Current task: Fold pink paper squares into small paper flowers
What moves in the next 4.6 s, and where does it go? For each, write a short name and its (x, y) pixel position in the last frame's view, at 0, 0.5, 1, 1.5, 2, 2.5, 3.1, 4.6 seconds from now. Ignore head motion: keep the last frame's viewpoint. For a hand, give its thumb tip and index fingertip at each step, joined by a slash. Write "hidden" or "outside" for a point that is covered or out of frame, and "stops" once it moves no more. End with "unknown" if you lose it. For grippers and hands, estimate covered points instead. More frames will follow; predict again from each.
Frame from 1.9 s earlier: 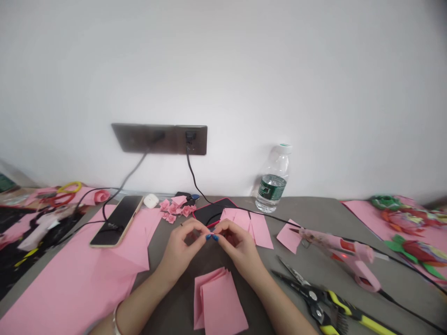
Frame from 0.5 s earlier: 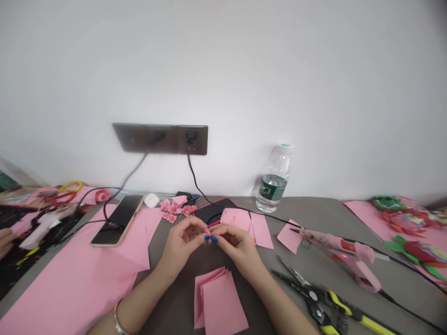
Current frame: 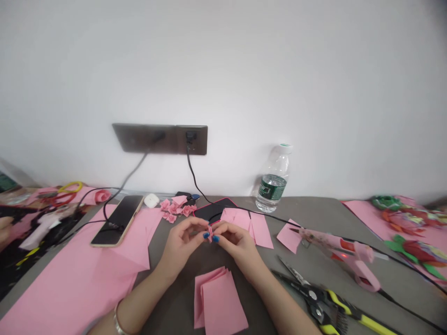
left hand: (206, 231)/(207, 226) (206, 234)/(210, 230) (213, 238)/(211, 226) (209, 231)/(205, 231) (212, 236)/(213, 234) (210, 236)/(208, 241) (206, 234)/(204, 234) (208, 235)/(215, 234)
right hand: (213, 236)/(214, 239) (213, 236)/(215, 240) (215, 234)/(214, 226) (214, 236)/(216, 238) (219, 230)/(220, 232) (218, 231)/(218, 231) (215, 233)/(215, 230) (215, 231)/(218, 233)

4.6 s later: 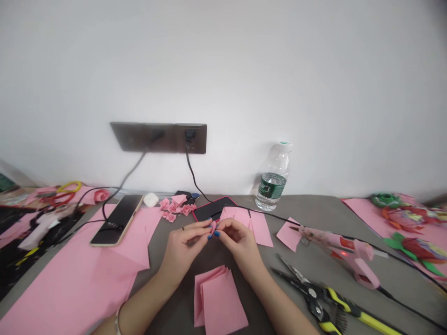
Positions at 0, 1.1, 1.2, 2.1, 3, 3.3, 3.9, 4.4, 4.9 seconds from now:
left hand: (208, 234)/(214, 233) (210, 234)/(214, 234) (209, 233)/(212, 234) (204, 233)/(209, 226) (203, 234)/(209, 230) (204, 236)/(212, 232) (204, 233)/(210, 230) (206, 233)/(210, 230) (205, 235)/(214, 232)

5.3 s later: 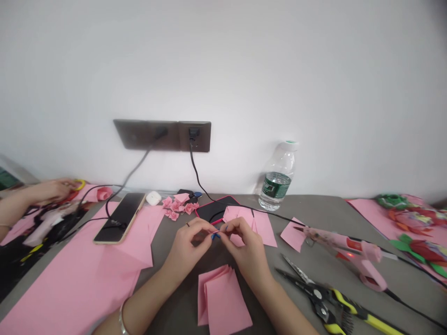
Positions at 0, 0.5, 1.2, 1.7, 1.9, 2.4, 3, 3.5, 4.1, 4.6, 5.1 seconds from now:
right hand: (221, 232)/(226, 235) (218, 231)/(217, 235) (219, 232)/(218, 239) (216, 233)/(217, 233) (217, 234)/(216, 236) (217, 234)/(216, 237) (218, 229)/(219, 234) (215, 233)/(217, 238) (216, 234)/(219, 236) (214, 235)/(218, 239) (218, 228)/(221, 231)

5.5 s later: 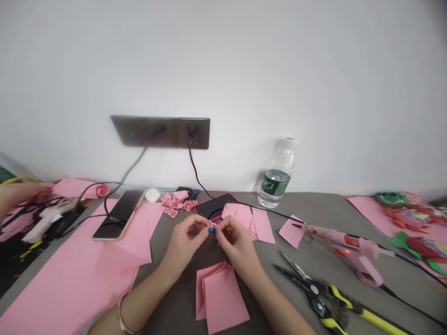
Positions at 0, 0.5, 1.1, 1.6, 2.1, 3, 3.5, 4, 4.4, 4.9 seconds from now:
right hand: (213, 226)/(218, 234) (219, 232)/(219, 239) (213, 231)/(217, 238) (211, 231)/(216, 237) (211, 230)/(213, 237) (213, 229)/(215, 235) (214, 231)/(217, 236) (216, 228)/(217, 226) (220, 227)/(218, 222) (219, 224)/(222, 225)

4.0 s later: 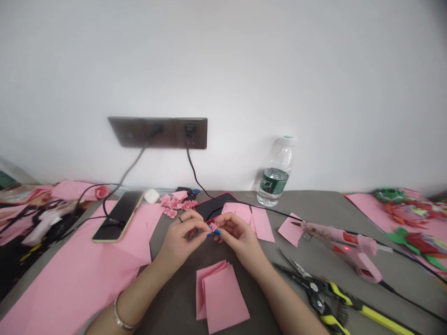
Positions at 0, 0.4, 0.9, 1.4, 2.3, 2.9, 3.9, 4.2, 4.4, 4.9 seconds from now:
left hand: (207, 229)/(209, 235) (206, 230)/(211, 236) (208, 226)/(208, 226) (210, 232)/(210, 237) (206, 230)/(204, 238) (212, 228)/(220, 223) (212, 230)/(219, 221) (210, 221)/(212, 226) (211, 221)/(212, 231) (211, 222)/(215, 226)
right hand: (215, 228)/(216, 225) (218, 227)/(217, 222) (218, 224)/(221, 225) (215, 228)/(219, 230) (215, 231)/(209, 237) (219, 228)/(216, 233) (219, 226)/(219, 232) (219, 227)/(214, 229) stops

